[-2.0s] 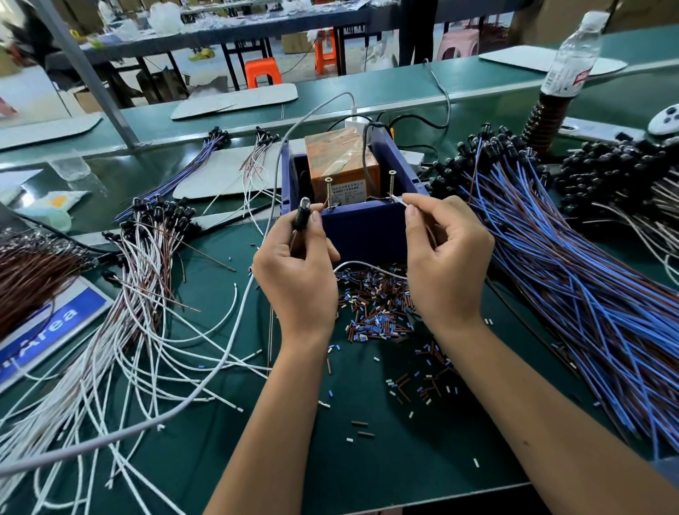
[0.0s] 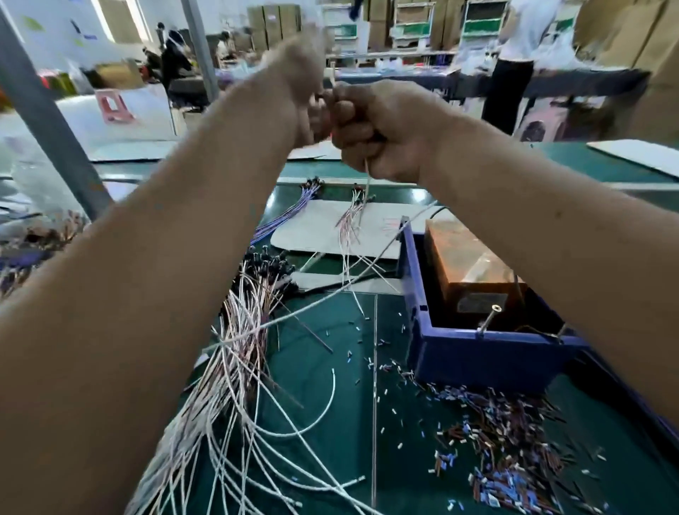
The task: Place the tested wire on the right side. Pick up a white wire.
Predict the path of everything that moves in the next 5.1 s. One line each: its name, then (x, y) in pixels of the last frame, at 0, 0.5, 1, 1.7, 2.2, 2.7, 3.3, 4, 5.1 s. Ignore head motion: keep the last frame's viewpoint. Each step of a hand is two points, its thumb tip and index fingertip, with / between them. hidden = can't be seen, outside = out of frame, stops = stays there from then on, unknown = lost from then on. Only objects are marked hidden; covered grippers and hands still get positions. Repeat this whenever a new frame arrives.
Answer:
white wire with black bulb socket: (367, 168) (348, 204) hidden hidden hidden hidden hidden hidden hidden
white wire with black bulb socket: hidden hidden hidden hidden (291, 204) (455, 186) (537, 397) (525, 365) (496, 375)
right hand: (335, 103)/(338, 106) (352, 175)/(340, 182) (312, 199)/(314, 203) (257, 301)/(272, 301) (286, 214)/(284, 227) (490, 210)/(479, 205) (526, 395)/(525, 391) (519, 381)/(510, 384) (662, 359)/(614, 363)

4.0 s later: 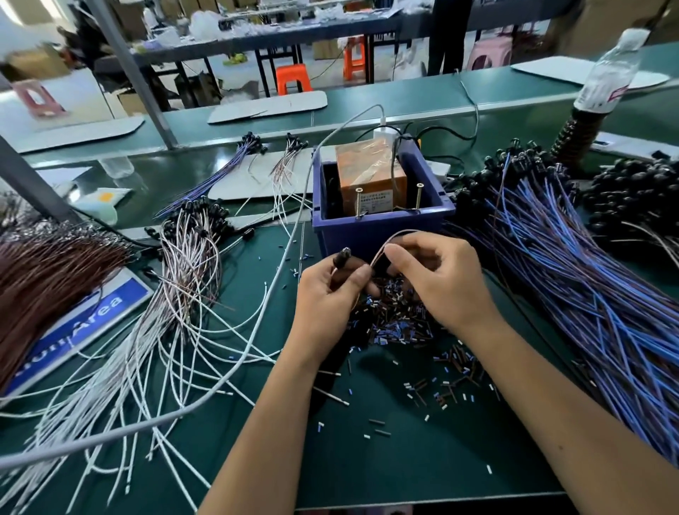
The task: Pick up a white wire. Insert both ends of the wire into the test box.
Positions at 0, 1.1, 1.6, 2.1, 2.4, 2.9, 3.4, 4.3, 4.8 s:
white wire with black bulb socket: (395, 236) (378, 250) (386, 320) (382, 341) (381, 329) (376, 298) (383, 260) (387, 267) (420, 258)
left hand: (366, 267)/(371, 278) (342, 254)/(359, 261) (380, 266)/(395, 270) (380, 267)/(397, 285) (370, 260)/(389, 277) (361, 245)/(381, 255) (331, 246)/(354, 236) (341, 228)/(353, 232) (379, 195)/(389, 197)
right hand: (390, 248)/(386, 254) (496, 212)/(460, 222) (378, 273)/(393, 315) (396, 251)/(383, 269) (422, 230)/(412, 245) (369, 278)/(386, 281) (455, 227)/(449, 209) (441, 234)/(439, 208) (480, 222)/(486, 189)

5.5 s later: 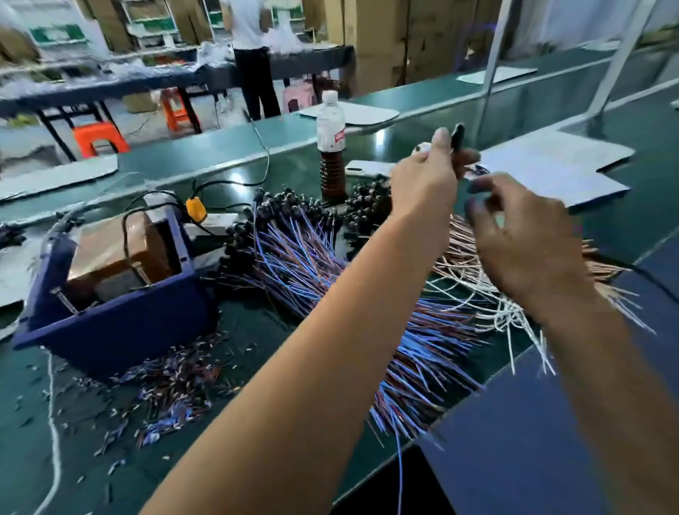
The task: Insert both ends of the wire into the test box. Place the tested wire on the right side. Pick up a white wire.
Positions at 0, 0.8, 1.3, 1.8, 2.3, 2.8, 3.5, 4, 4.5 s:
white wire with black bulb socket: (470, 167) (513, 160) (483, 207) hidden hidden hidden hidden hidden hidden
white wire with black bulb socket: hidden hidden hidden hidden hidden hidden hidden outside (37, 312)
left hand: (436, 141)/(473, 166) (467, 136)/(459, 145) (429, 207)/(430, 208) (417, 220)/(414, 185) (224, 298)/(247, 284) outside outside unknown
right hand: (470, 195)/(467, 190) (532, 146)/(528, 188) (501, 204)/(522, 219) (460, 237)/(455, 225) (255, 297)/(266, 296) outside outside outside (80, 286)/(96, 292)

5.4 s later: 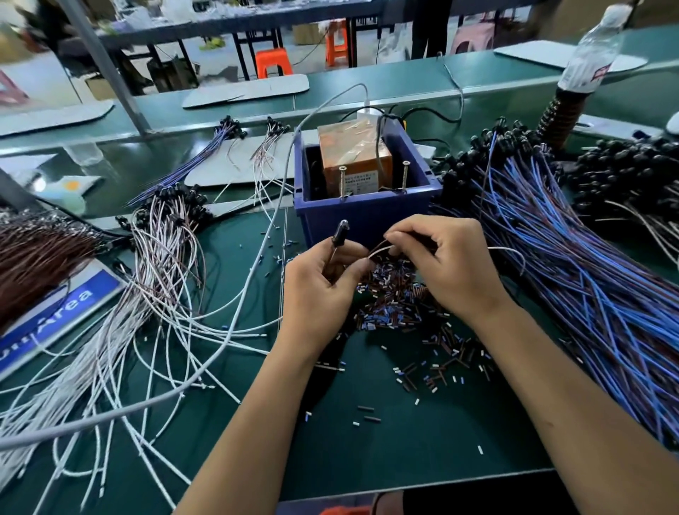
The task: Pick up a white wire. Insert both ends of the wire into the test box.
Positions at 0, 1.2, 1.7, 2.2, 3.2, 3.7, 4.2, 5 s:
white wire with black bulb socket: (382, 248) (368, 263) (359, 397) (343, 397) (339, 410) (365, 370) (367, 339) (372, 332)
left hand: (366, 263)/(365, 256) (333, 240)/(340, 237) (368, 257)/(372, 258) (356, 253)/(373, 255) (368, 262)/(382, 266) (336, 235)/(343, 237) (325, 222)/(320, 219) (323, 214)/(328, 206)
right hand: (392, 229)/(387, 237) (528, 175)/(491, 206) (363, 261)/(389, 302) (376, 240)/(368, 245) (391, 226)/(392, 241) (359, 260)/(359, 259) (395, 232)/(391, 234) (428, 225)/(423, 192)

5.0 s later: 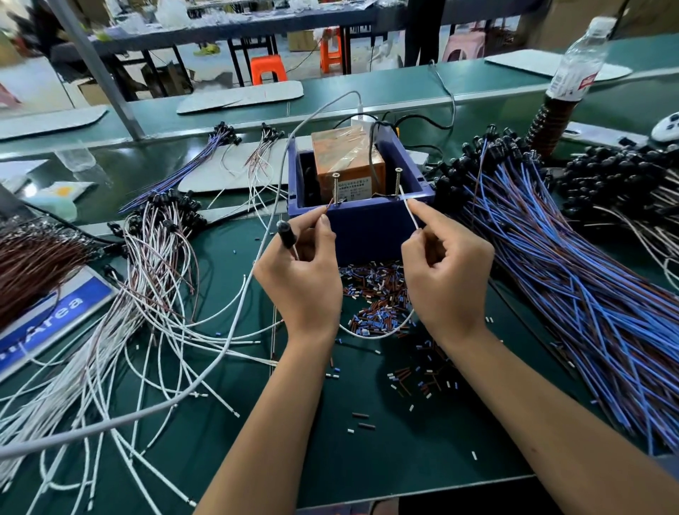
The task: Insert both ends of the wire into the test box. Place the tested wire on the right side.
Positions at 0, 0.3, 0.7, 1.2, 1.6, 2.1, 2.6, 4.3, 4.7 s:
white wire with black bulb socket: (366, 338) (365, 338) (367, 338) (488, 318) outside outside hidden hidden hidden
white wire with black bulb socket: hidden hidden hidden hidden hidden hidden hidden (215, 191) (184, 53)
left hand: (317, 220)/(321, 212) (317, 222)/(322, 216) (318, 222)/(323, 214) (475, 152)/(487, 148) outside outside outside (142, 185)/(140, 184) (196, 35)/(246, 51)
right hand: (420, 231)/(415, 198) (423, 232)/(416, 200) (426, 232)/(415, 202) (561, 196)/(550, 164) outside outside outside (205, 201)/(207, 219) (235, 94)/(238, 100)

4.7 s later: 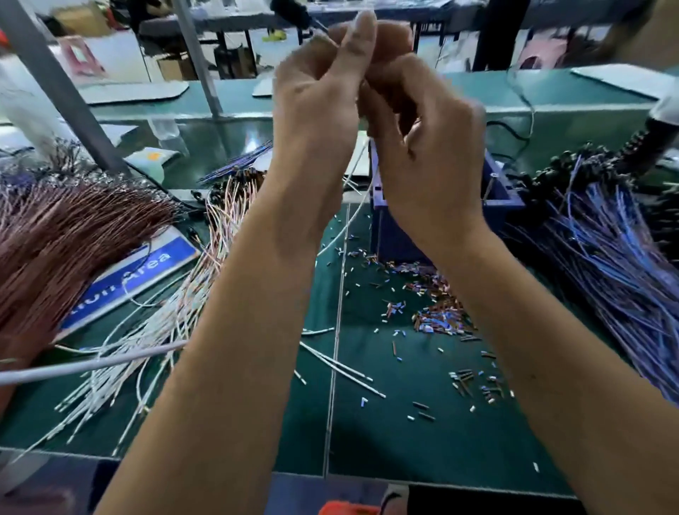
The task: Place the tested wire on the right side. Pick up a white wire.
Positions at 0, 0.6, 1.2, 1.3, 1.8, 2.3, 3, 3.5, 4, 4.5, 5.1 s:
white wire with black bulb socket: (335, 45) (448, 182) (440, 258) (441, 258) (467, 235) (469, 238) (456, 348) (413, 382) (372, 362) (420, 368) (442, 326)
left hand: (352, 29)/(390, 47) (404, 118)/(405, 151) (417, 265)/(429, 253) (424, 265)/(432, 257) (406, 245)/(406, 248) (419, 249)/(421, 255) (441, 255)/(447, 262) (450, 280)/(463, 295) (438, 273)/(452, 286) (447, 259)/(451, 263) (406, 205)/(414, 206)
right hand: (372, 86)/(368, 91) (475, 173)/(481, 170) (453, 250)/(453, 246) (452, 249)/(452, 249) (485, 235)/(498, 235) (515, 217)/(488, 228) (430, 281)/(434, 315) (486, 233)/(467, 248) (499, 227)/(493, 236) (478, 235)/(464, 242) (516, 210)/(507, 200)

